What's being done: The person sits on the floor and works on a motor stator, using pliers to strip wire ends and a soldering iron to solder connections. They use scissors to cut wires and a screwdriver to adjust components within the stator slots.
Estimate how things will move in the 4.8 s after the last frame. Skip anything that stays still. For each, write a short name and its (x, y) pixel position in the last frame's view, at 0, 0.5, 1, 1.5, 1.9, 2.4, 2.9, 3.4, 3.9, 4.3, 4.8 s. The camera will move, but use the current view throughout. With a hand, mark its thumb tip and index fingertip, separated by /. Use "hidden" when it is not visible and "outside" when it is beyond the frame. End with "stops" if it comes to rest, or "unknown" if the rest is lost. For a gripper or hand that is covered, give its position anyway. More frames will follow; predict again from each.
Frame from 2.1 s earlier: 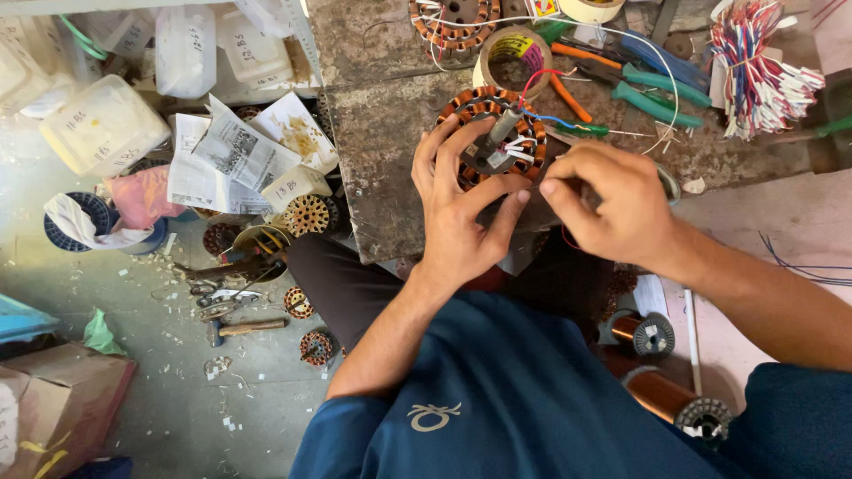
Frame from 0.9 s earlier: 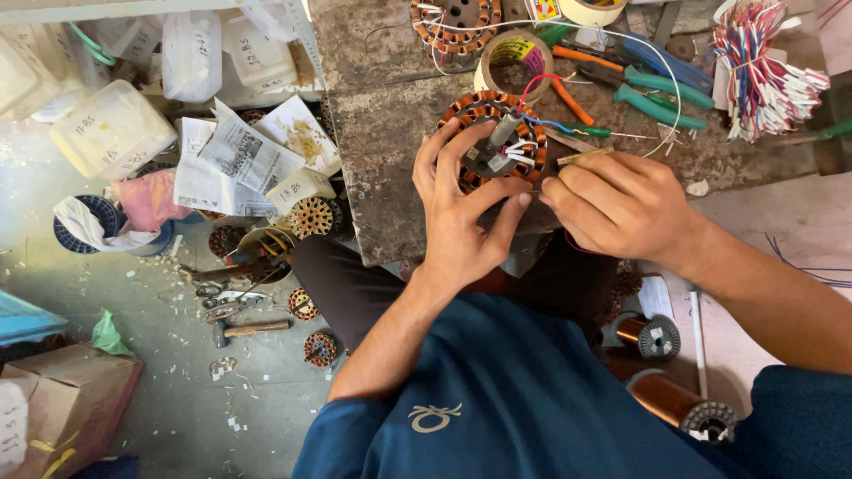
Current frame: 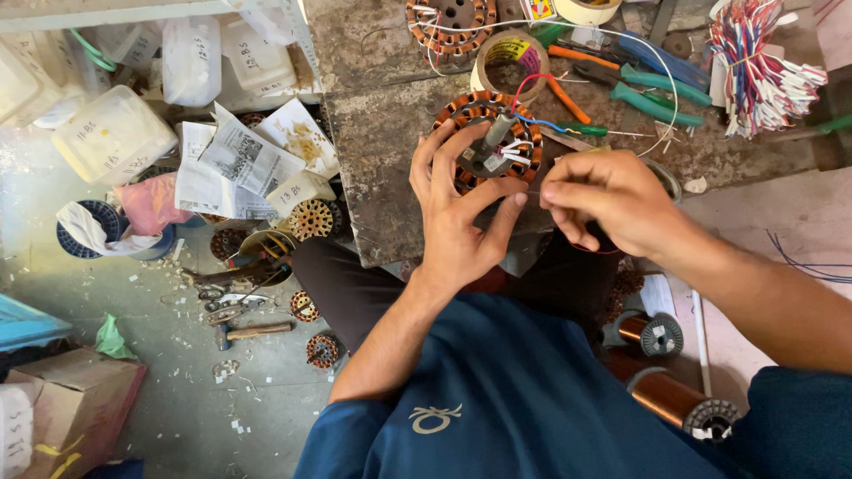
left hand: (523, 197)/(520, 191) (519, 197)/(519, 190) (522, 196)/(519, 190) (520, 200)/(520, 191) (520, 197)/(518, 190) (520, 198)/(520, 191) (520, 197)/(511, 182) (512, 197)/(505, 187) stops
right hand: (546, 203)/(544, 185) (563, 203)/(546, 181) (561, 187)/(569, 164) (551, 196)/(556, 194) (555, 193)/(566, 174) (547, 189)/(554, 184) (530, 198)/(532, 170) (516, 176)/(532, 175) (523, 197)/(525, 177) (511, 181)/(524, 179) (532, 188)/(539, 170)

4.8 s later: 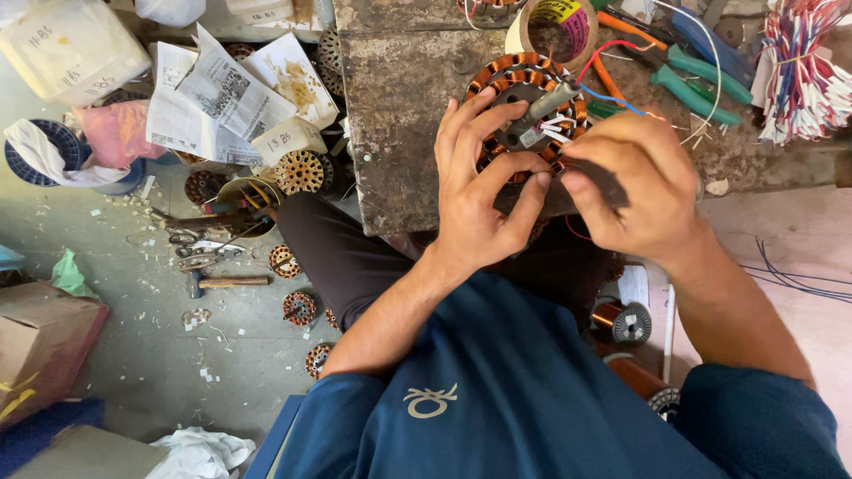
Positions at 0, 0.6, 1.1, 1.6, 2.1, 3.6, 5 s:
right hand: (572, 173)/(584, 154) (543, 157)/(560, 159) (578, 171)/(593, 149) (551, 150)/(567, 153) (581, 156)/(598, 136) (545, 166)/(558, 160) (548, 168)/(557, 159)

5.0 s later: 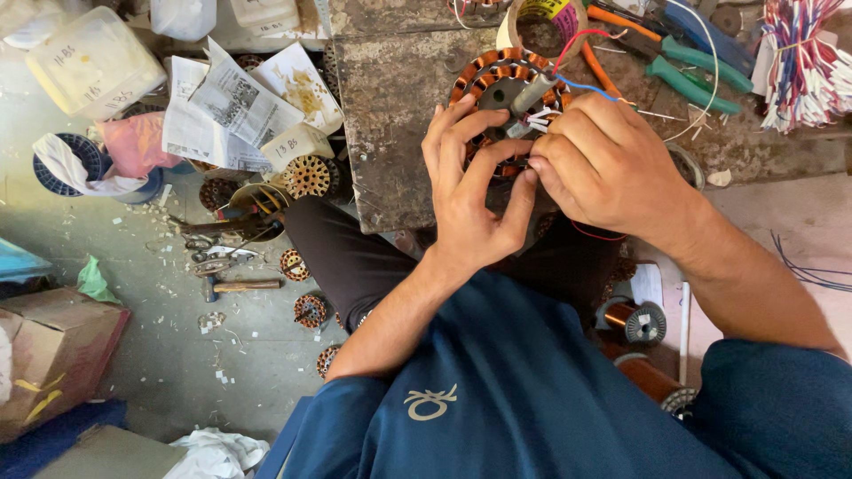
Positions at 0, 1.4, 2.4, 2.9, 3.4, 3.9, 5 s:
copper-wound stator with red and blue leads: (511, 109) (490, 112) (494, 113) (496, 114) (499, 114) (490, 119) (420, 76)
blue-handled scissors: (675, 160) (744, 162) (594, 241) (597, 241) (673, 159) (679, 106) (692, 89)
left hand: (529, 172)/(526, 148) (525, 162)/(520, 156) (524, 162)/(517, 158) (523, 169)/(520, 158) (525, 178)/(517, 162) (525, 163)/(513, 162) (506, 170)/(496, 160)
right hand: (538, 161)/(545, 152) (680, 242)/(688, 209) (592, 299)/(604, 260) (598, 295)/(605, 255) (675, 204)/(711, 185) (688, 155)/(708, 148) (557, 226)/(563, 216)

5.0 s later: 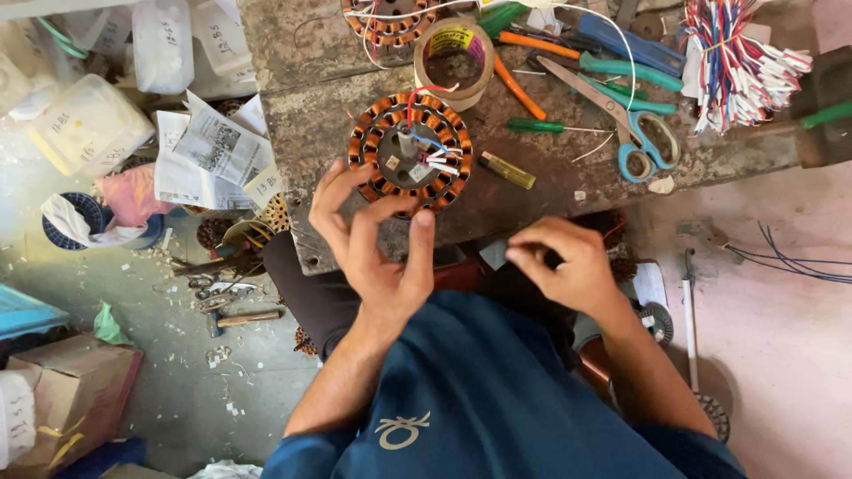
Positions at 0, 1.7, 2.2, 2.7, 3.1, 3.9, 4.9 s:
red and blue handled long-nose pliers: hidden (561, 208) (576, 277) (663, 273) (514, 288) (476, 320) (467, 264)
red-handled soldering tool: hidden (590, 216) (604, 276) (700, 257) (590, 252) (660, 245) (669, 265)
right hand: (513, 249)/(518, 240) (545, 233)/(550, 227) (598, 326)/(598, 318) (636, 358)/(695, 313) (532, 366)/(576, 334) (633, 282)/(724, 273) (648, 291)/(710, 232)

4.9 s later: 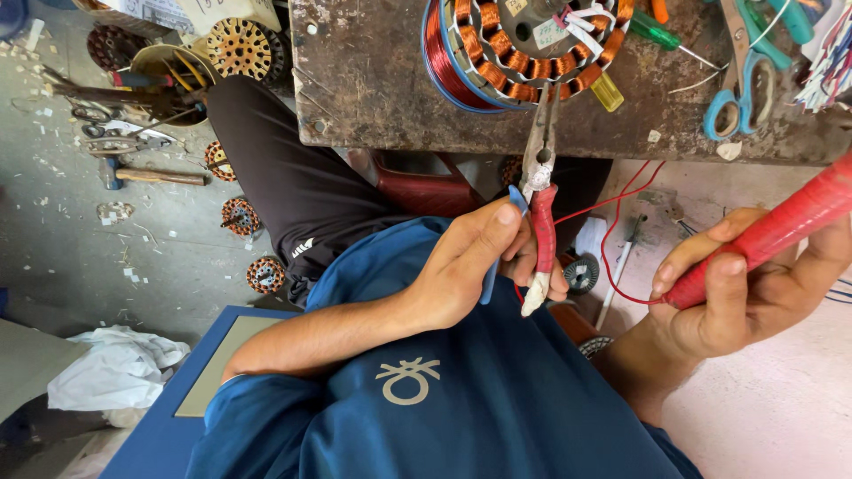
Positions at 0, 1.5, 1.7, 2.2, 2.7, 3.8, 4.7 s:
red and blue handled long-nose pliers: (538, 176) (531, 172) (529, 171) (528, 173) (527, 177) (551, 222) hidden
red-handled soldering tool: (769, 233) (629, 185) (629, 184) (652, 186) (641, 184) (723, 234) (583, 161)
left hand: (501, 211)/(523, 265) (502, 202)/(554, 196) (503, 204)/(555, 196) (501, 206)/(555, 196) (502, 207)/(553, 211) (523, 255)/(543, 263) (536, 133)/(533, 109)
right hand: (738, 257)/(831, 207) (593, 229)/(658, 182) (594, 228)/(659, 183) (617, 233)/(688, 184) (605, 231)/(669, 183) (664, 277)/(760, 240) (570, 160)/(594, 145)

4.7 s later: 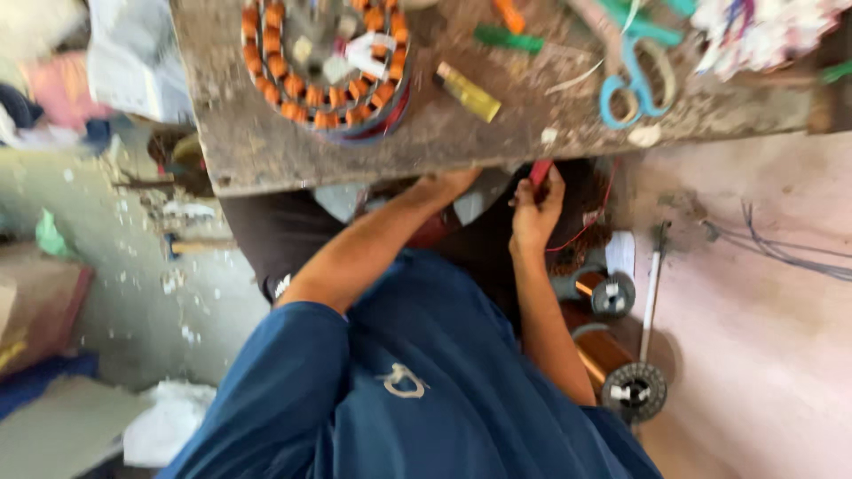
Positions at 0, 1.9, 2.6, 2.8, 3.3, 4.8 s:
blue-handled scissors: (615, 45) (615, 45) (615, 45) (615, 45) (615, 45) (590, 60)
long white insulation sleeve: (630, 19) (630, 19) (630, 19) outside outside outside
left hand: (496, 154)/(490, 133) (274, 240)/(269, 220) (435, 227)/(444, 187) (471, 198)/(478, 150) (423, 191)/(424, 185) (491, 146)/(490, 130)
right hand: (524, 174)/(548, 156) outside (528, 98)/(529, 87) (507, 165)/(507, 155) (593, 159)/(614, 159) (610, 118)/(626, 82)

